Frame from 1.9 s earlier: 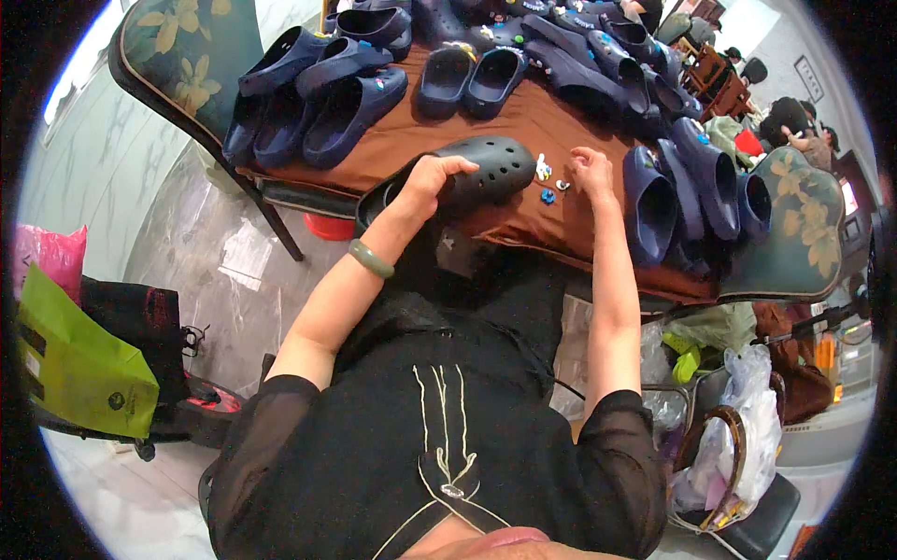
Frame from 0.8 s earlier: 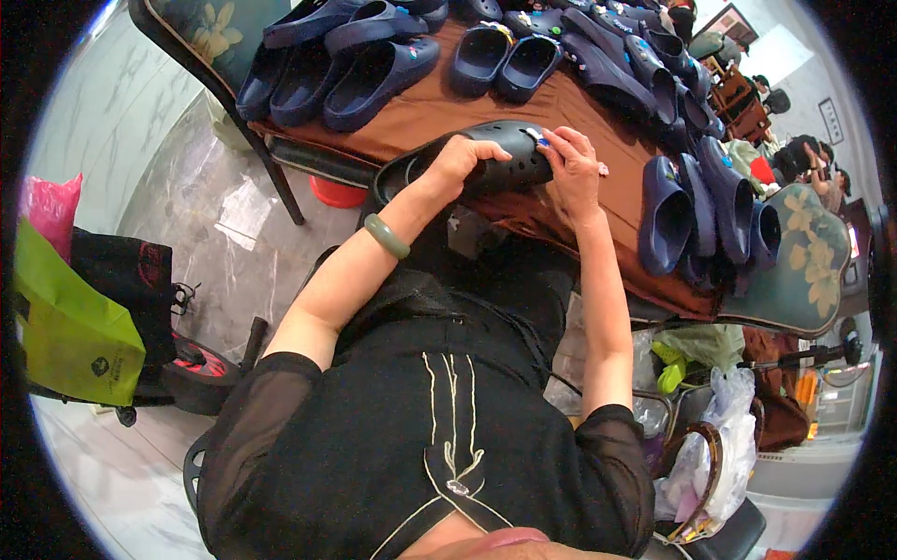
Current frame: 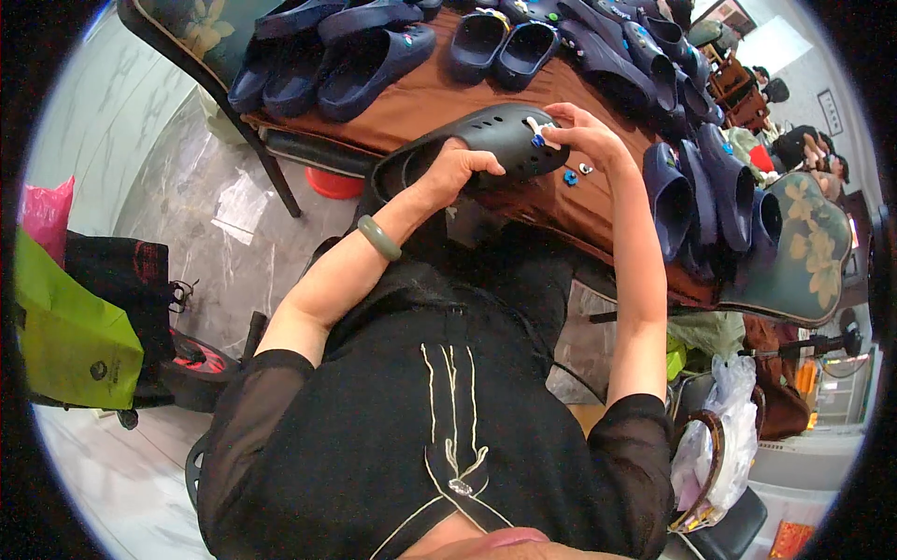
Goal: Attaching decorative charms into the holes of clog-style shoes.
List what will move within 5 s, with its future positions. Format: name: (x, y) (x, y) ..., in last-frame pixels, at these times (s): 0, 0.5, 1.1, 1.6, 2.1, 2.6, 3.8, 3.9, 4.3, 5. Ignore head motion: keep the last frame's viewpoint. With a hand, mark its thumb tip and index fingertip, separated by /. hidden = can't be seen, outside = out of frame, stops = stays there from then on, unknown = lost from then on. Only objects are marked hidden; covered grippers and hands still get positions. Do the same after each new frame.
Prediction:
blue flower charm: (569, 178) (569, 178) (559, 165) (514, 164) (507, 162) (507, 159) (510, 174) (511, 175) (511, 175) hidden
pink round charm: (603, 155) (603, 155) (603, 155) (603, 155) (603, 155) (603, 155) (598, 125) (574, 117) (498, 123) (482, 130)
left hand: (498, 165)/(510, 139) (502, 142)/(513, 141) (492, 124)/(500, 130) (489, 129)/(501, 132) (497, 131)/(494, 147) (515, 166)/(513, 143) (516, 183)/(512, 151) (516, 184)/(513, 152) (515, 185)/(507, 154) (515, 188)/(504, 167)
right hand: (545, 129)/(547, 108) (590, 149)/(589, 146) (555, 170)/(563, 164) (515, 178)/(519, 162) (505, 191)/(508, 163) (504, 189)/(501, 167) (598, 124)/(594, 122) (577, 115)/(570, 114) (498, 117)/(503, 115) (493, 139)/(488, 134)

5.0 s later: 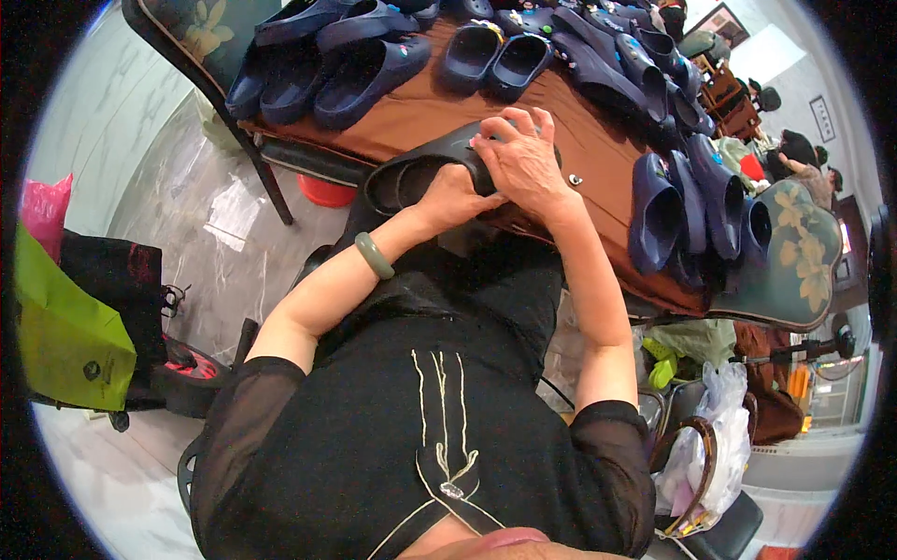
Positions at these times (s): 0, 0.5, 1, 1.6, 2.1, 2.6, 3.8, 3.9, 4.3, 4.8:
black clog: (460, 165) (462, 163) (465, 157) (467, 154) (462, 156) (469, 154) (464, 155) (464, 155) (462, 157) (468, 144)
pink round charm: (475, 141) (476, 143) (480, 121) (483, 120) (482, 120) (482, 120) (482, 117) (479, 117) (478, 120) (488, 115)
small black and white charm: (575, 179) (575, 179) (571, 177) (535, 149) (527, 148) (520, 146) (520, 142) (520, 145) stops
left hand: (506, 199)/(495, 179) (506, 202)/(499, 182) (508, 164)/(510, 143) (512, 163)/(512, 142) (511, 161)/(511, 143) (510, 164)/(510, 146) (511, 156)/(515, 142) stops
right hand: (485, 150)/(481, 146) (487, 151)/(481, 143) (578, 175)/(578, 170) (538, 157)/(543, 148) (530, 160)/(530, 144) (531, 166)/(518, 147) (526, 161)/(517, 142) (527, 163)/(513, 143) (529, 161)/(524, 143) (532, 162)/(529, 150)

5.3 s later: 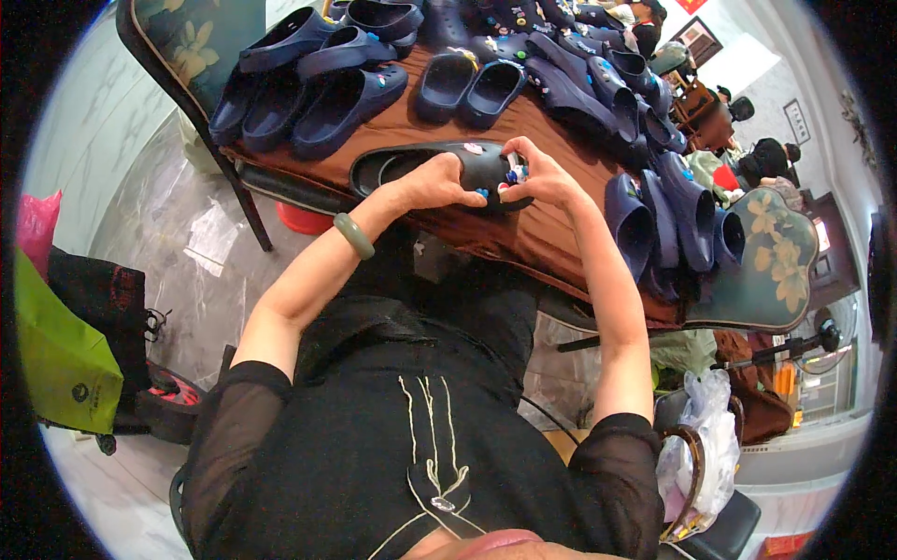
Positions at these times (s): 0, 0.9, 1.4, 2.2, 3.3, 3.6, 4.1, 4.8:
black clog: (443, 175) (446, 172) (443, 175) (464, 170) (582, 196) (586, 193) (598, 198) (598, 198)
large white and blue charm: (516, 169) (518, 166) (519, 177) (519, 171) (596, 157) (590, 148) (601, 153) (601, 153)
pink round charm: (474, 148) (473, 144) (477, 150) (481, 147) (583, 161) (584, 160) (596, 165) (596, 165)
left hand: (481, 201)/(484, 180) (487, 194)/(495, 166) (480, 206)/(488, 174) (487, 178)/(490, 168) (411, 243)/(408, 240) (396, 276)/(399, 259) (382, 224)/(386, 227) (432, 39)/(410, 4)
right hand: (507, 194)/(507, 154) (505, 188)/(500, 154) (501, 195)/(510, 161) (507, 181)/(522, 157) (597, 197)/(608, 189) (603, 192)/(616, 179) (510, 179)/(520, 189) (506, 185)/(514, 192)

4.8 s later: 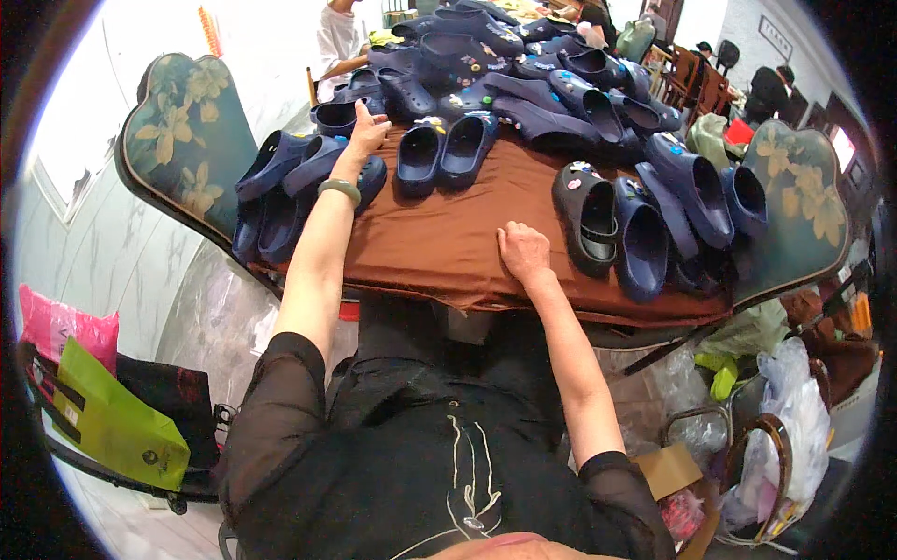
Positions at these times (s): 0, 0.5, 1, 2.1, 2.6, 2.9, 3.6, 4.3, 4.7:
navy blue clog: (343, 118) (344, 117) (445, 160) (452, 252) (452, 249) (437, 236) (420, 240) (438, 237) (415, 243)
large white and blue charm: hidden hidden (471, 107) (496, 204) (497, 194) (502, 202) (514, 224) stops
blue flower charm: hidden hidden hidden (482, 242) (480, 240) (462, 242) (432, 224) (459, 225) (460, 225)
pink round charm: hidden hidden hidden (451, 218) (448, 215) (441, 200) hidden hidden hidden
left hand: (388, 120)/(357, 96) (382, 124)/(359, 109) (412, 225)/(414, 199) (464, 225)/(473, 219) (464, 229)/(476, 217) (453, 230)/(470, 205) (425, 206)/(436, 200) (451, 202)/(454, 199) (438, 206)/(441, 200)
right hand: (501, 231)/(512, 235) (496, 231)/(507, 234) (519, 218)/(523, 227) (483, 212)/(497, 195) (490, 197)/(501, 199) (514, 202)/(521, 200) (454, 225)/(451, 207) (523, 193)/(514, 190) (443, 245)/(457, 210)

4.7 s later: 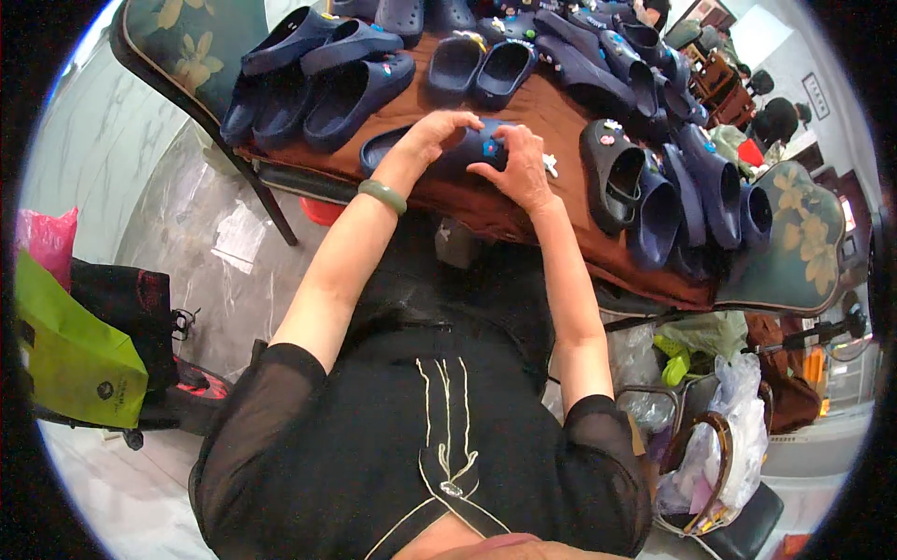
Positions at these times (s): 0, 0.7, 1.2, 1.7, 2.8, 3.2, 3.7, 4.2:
navy blue clog: (446, 151) (450, 150) (453, 151) stops
right hand: (473, 161)/(499, 131) (482, 135)/(496, 138) (481, 148)/(491, 133) (481, 151)/(492, 140) (494, 145)/(506, 147) (494, 151)/(506, 152) (494, 144)/(508, 150) (499, 154)/(498, 159)

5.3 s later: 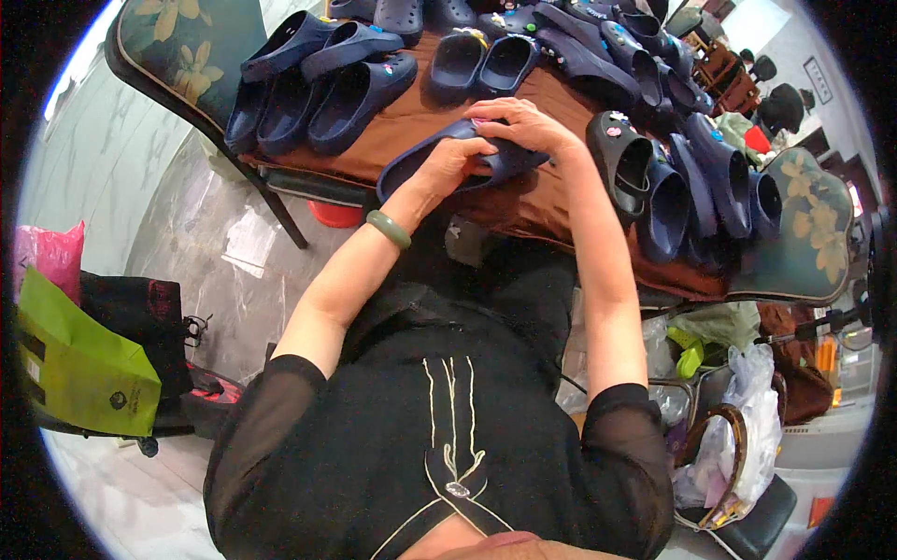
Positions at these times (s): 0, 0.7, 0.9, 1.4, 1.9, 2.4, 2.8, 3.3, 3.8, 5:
large white and blue charm: (559, 154) (559, 154) (559, 154) (559, 154) (559, 154) (559, 154) (552, 149) (548, 147) (523, 121) (511, 117)
pink round charm: (478, 122) (479, 108) (479, 108) (480, 110) (481, 111) (578, 138) hidden hidden hidden hidden
left hand: (492, 145)/(497, 133) (486, 134)/(488, 132) (486, 133)/(487, 132) (486, 135)/(488, 135) (491, 143)/(496, 138) (473, 114)/(483, 121) (475, 115)/(486, 121) (475, 117)/(483, 123) (477, 120)/(487, 125) (478, 127)/(490, 130)
right hand: (482, 128)/(470, 115) (477, 108)/(471, 112) (475, 107)/(474, 111) (473, 109)/(474, 114) (478, 96)/(474, 113) (578, 130)/(578, 131) (548, 150)/(557, 145) (558, 148)/(560, 144) (529, 128)/(530, 114) (528, 124)/(527, 114)

